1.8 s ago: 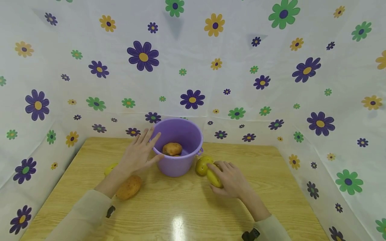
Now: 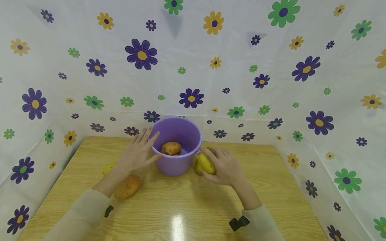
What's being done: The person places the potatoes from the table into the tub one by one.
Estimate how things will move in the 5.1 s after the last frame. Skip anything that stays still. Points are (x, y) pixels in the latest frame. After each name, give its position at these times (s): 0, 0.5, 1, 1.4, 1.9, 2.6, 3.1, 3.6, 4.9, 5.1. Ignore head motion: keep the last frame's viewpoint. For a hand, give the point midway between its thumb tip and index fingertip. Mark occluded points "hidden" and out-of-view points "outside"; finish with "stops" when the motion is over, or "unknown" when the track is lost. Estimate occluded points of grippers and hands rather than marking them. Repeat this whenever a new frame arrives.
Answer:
yellow-green potato: (207, 164) (203, 158) (196, 152) (192, 148) (188, 142) (185, 137) (183, 136) (181, 136) (179, 140) (182, 142)
right hand: (201, 157) (196, 153) (191, 149) (185, 146) (183, 140) (180, 134) (178, 134) stops

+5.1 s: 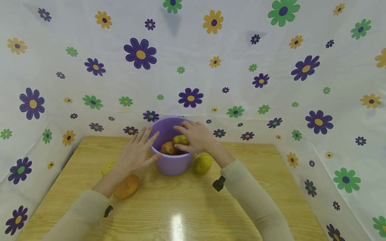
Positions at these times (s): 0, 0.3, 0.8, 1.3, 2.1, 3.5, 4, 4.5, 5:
yellow-green potato: (181, 141) (181, 151) stops
right hand: (176, 136) (179, 137) (182, 141) (189, 144) (202, 147) (201, 158) (200, 160) stops

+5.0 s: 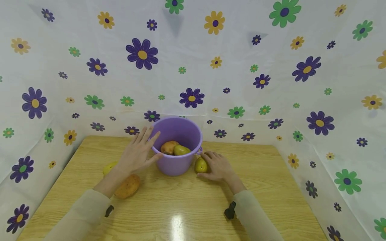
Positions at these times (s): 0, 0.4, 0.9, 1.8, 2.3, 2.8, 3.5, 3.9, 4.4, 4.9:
yellow-green potato: (203, 165) (202, 165) (203, 166) (209, 171) (211, 171) (213, 169) (213, 165) (213, 160) (211, 155) (208, 149)
right hand: (199, 162) (199, 162) (200, 163) (207, 167) (209, 168) (211, 166) (211, 162) (210, 158) (207, 152) (204, 147)

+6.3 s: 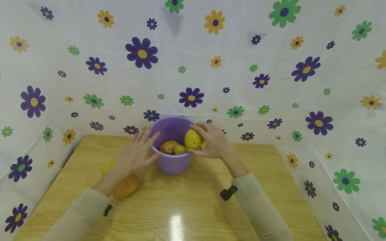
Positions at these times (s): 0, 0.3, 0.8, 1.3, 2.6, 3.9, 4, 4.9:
yellow-green potato: (194, 139) (190, 137) (186, 136) (183, 135) stops
right hand: (191, 138) (188, 136) (184, 135) (181, 134) (182, 132) (186, 135) (186, 136) (189, 147)

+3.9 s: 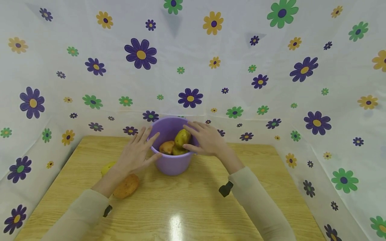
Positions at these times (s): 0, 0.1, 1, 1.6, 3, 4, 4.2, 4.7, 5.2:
right hand: (185, 135) (185, 136) (188, 148) (189, 151) stops

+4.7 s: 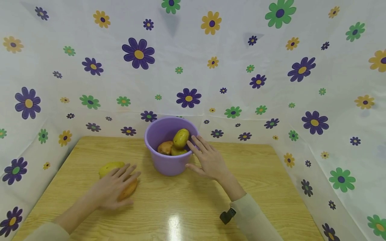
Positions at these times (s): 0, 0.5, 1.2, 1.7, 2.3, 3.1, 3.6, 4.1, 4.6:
orange-brown potato: (125, 189) (125, 189) (126, 188) (127, 187) (130, 182) (129, 170) (127, 163) (132, 156) (139, 151)
left hand: (141, 185) (139, 185) (139, 186) (139, 185) (142, 179) (140, 165) (138, 159) (142, 152) (150, 146)

